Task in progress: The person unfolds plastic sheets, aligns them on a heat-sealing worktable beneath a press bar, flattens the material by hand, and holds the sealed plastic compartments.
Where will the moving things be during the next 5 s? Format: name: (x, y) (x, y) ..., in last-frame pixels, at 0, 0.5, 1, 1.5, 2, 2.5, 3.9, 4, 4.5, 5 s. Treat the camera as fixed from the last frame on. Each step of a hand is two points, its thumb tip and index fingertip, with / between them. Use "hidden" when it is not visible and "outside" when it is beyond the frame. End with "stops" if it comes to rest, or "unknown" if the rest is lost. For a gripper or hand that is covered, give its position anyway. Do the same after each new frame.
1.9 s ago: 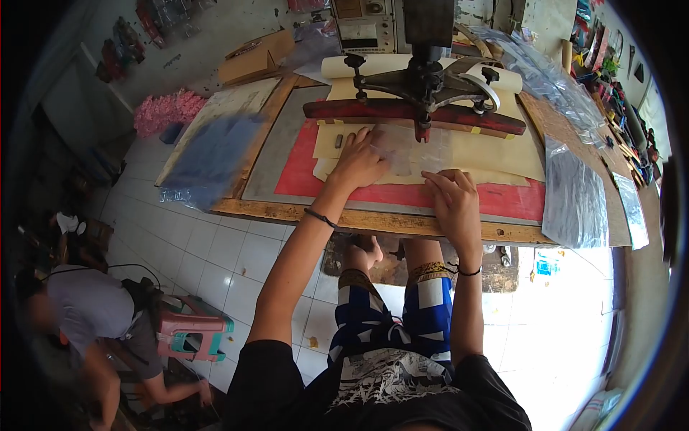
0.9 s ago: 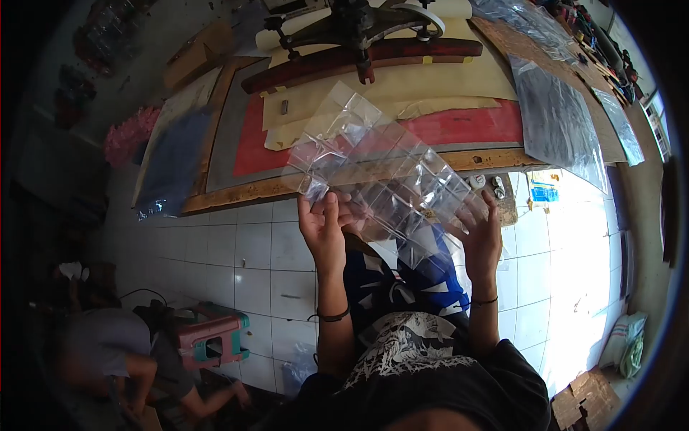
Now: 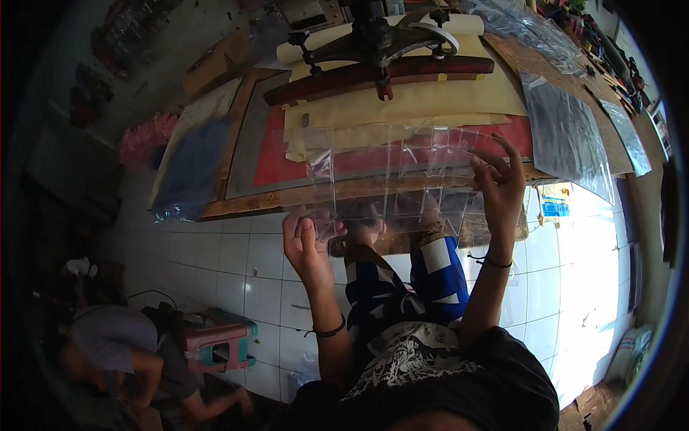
clear plastic sheet with sealed compartments: (396, 181) (396, 174) (408, 194) (412, 193) (417, 193) (399, 170) (382, 125) stops
left hand: (308, 219)/(305, 206) (448, 210)/(463, 183) (389, 182)/(381, 151) (370, 187)/(358, 154) (370, 182)/(368, 167) (351, 164)/(356, 165) (339, 124)/(350, 118) (338, 127)/(349, 120) (340, 127)/(349, 123) (344, 123)/(347, 119)
right hand: (473, 159)/(491, 136) (475, 158)/(487, 140) (469, 159)/(477, 142) (469, 160)/(479, 140) (476, 158)/(480, 132) (447, 196)/(452, 165) (424, 126)/(421, 121) stops

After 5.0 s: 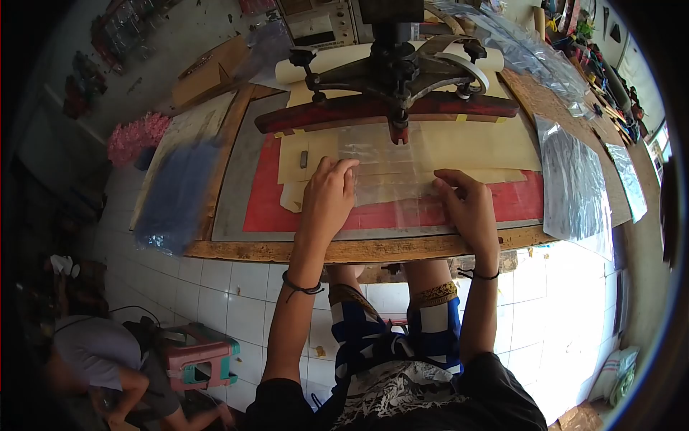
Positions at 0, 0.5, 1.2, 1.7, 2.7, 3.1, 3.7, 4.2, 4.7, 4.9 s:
left hand: (350, 172)/(352, 166) (368, 207)/(357, 176) (363, 195)/(357, 176) (364, 194)/(358, 175) (365, 195)/(361, 175) (365, 194)/(362, 175) (369, 203)/(367, 178) stops

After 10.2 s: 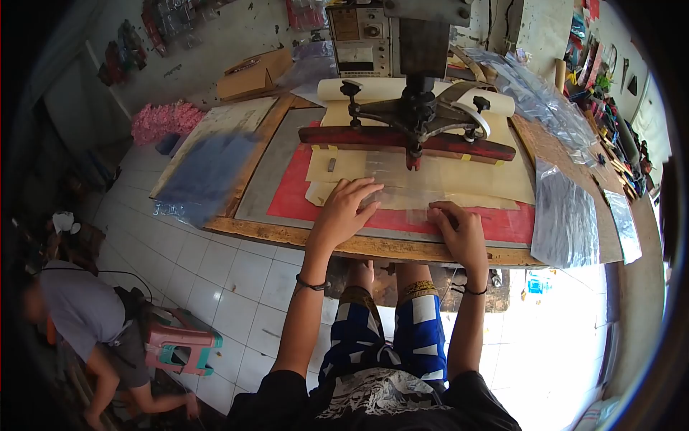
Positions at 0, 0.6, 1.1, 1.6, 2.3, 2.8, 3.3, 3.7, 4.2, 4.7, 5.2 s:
clear plastic sheet with sealed compartments: (405, 189) (410, 186) (404, 208) (392, 252) (400, 245) (405, 241) (393, 269) (405, 242) (407, 201) (413, 171) (416, 171)
left hand: (377, 205)/(380, 185) (375, 202)/(370, 177) (374, 197)/(359, 170) (379, 206)/(367, 176) (374, 204)/(376, 188) (372, 215)/(382, 193) (375, 223)/(384, 192) (316, 292)/(331, 207) (334, 223)/(328, 184) (346, 178)/(335, 159) (357, 196)/(359, 193)
right hand: (437, 213)/(434, 206) (456, 199)/(451, 192) (443, 256)/(439, 260) (421, 326)/(421, 327) (415, 291)/(410, 285) (408, 283)/(402, 275) (420, 278)/(414, 263) (439, 257)/(436, 237) (481, 234)/(482, 207) (477, 206)/(484, 196) (465, 213)/(472, 202)

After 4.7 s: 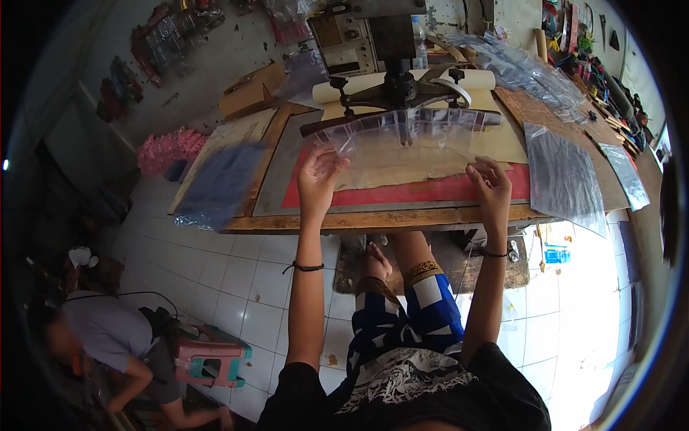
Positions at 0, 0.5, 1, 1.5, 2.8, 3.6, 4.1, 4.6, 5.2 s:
clear plastic sheet with sealed compartments: (404, 145) (408, 148) (415, 147) (423, 209) (409, 150) (411, 149) (400, 142) stops
left hand: (346, 160)/(335, 146) (359, 177)/(361, 176) (371, 190)/(367, 180) (360, 202)/(371, 194) (364, 185)/(362, 189) (361, 184)/(362, 190) (366, 194)/(369, 188) (369, 195)/(374, 186) (369, 193)/(370, 192)
right hand: (468, 168)/(474, 159) (459, 178)/(465, 168) (459, 180)/(462, 172) (463, 193)/(460, 174) (456, 183)/(461, 174) (467, 172)/(484, 157) (371, 197)/(381, 167) (382, 187)/(382, 180) (381, 193)/(380, 181)

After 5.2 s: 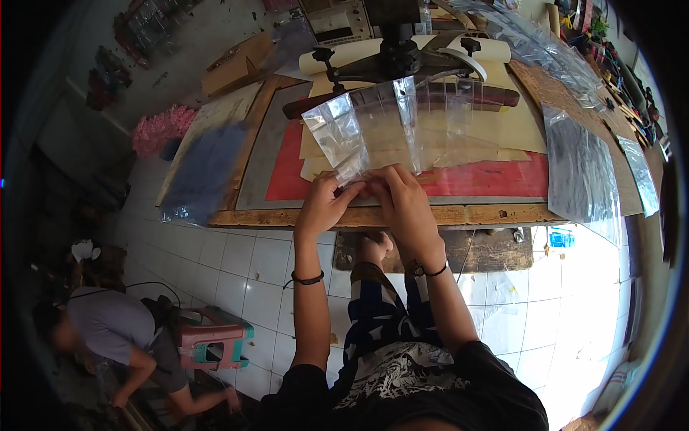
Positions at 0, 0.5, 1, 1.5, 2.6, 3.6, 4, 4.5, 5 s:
clear plastic sheet with sealed compartments: (401, 127) (396, 123) (389, 127) (384, 129) (583, 264) (497, 303) hidden hidden hidden
left hand: (363, 185)/(364, 183) (362, 183)/(362, 187) (337, 164)/(339, 164) (334, 163)/(335, 159) (365, 189)/(361, 186) stops
right hand: (376, 187)/(375, 173) (378, 188)/(372, 178) (434, 142)/(434, 131) (449, 134)/(472, 111) (579, 283)/(579, 279) (503, 320)/(500, 323) (486, 350)/(483, 357) (506, 272)/(503, 283) (598, 187)/(600, 183)

